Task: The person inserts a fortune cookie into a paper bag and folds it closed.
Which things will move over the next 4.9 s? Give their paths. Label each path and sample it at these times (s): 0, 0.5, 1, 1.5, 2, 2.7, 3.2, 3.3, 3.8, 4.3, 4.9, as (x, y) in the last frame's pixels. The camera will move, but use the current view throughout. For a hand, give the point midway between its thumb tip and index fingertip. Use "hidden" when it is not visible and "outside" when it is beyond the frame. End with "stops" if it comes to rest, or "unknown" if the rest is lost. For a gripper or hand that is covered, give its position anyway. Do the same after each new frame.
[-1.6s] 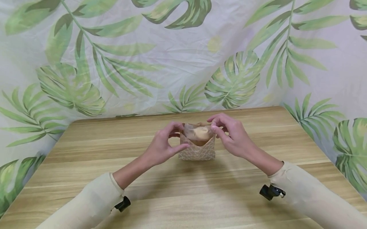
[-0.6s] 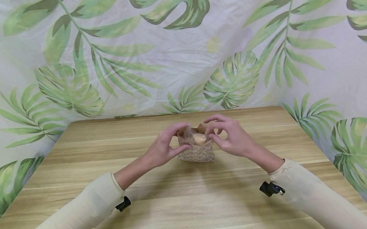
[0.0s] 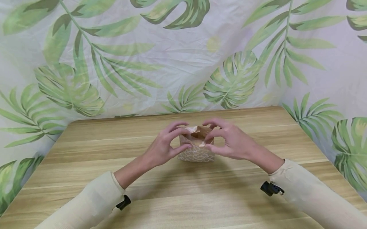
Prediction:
left hand: (185, 140) (184, 139) (183, 138) (181, 142) (183, 139) (186, 133) (185, 130) (185, 129) (185, 128) (183, 127) (180, 129)
right hand: (199, 144) (199, 145) (199, 145) (197, 146) (196, 137) (196, 130) (197, 129) (197, 129) (198, 127) (200, 126) (201, 126)

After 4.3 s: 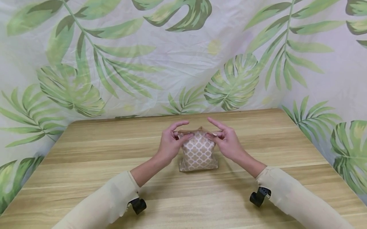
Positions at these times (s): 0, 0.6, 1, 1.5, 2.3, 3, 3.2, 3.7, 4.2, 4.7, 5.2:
left hand: (184, 128) (181, 131) (180, 132) (180, 137) (181, 137) (182, 135) (182, 135) (191, 134) (203, 133) (202, 134) (192, 137)
right hand: (201, 127) (201, 128) (202, 131) (204, 134) (203, 136) (204, 133) (204, 134) (204, 134) (204, 134) (204, 135) (207, 136)

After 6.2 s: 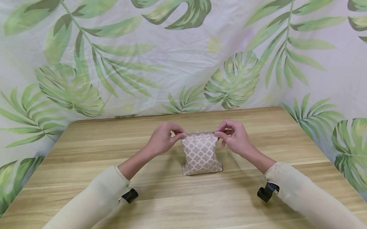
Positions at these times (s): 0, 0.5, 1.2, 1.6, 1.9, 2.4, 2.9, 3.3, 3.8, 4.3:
patterned brown paper bag: (201, 153) (201, 153) (199, 154) (199, 155) (200, 154) (202, 153) (202, 154) (197, 154) (193, 152) (192, 152)
left hand: (179, 136) (185, 133) (203, 131) (203, 132) (197, 133) (186, 133) (180, 135) (176, 133) (172, 134) (171, 134)
right hand: (208, 133) (207, 133) (205, 133) (205, 133) (207, 133) (210, 134) (210, 134) (204, 133) (198, 133) (197, 134)

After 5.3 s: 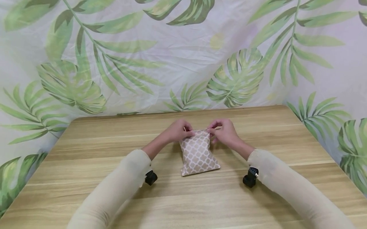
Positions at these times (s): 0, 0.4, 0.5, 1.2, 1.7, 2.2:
left hand: (186, 135) (177, 137) (176, 136) (180, 135) (176, 137) unknown
right hand: (201, 130) (203, 131) (203, 131) (188, 136) (199, 136) unknown

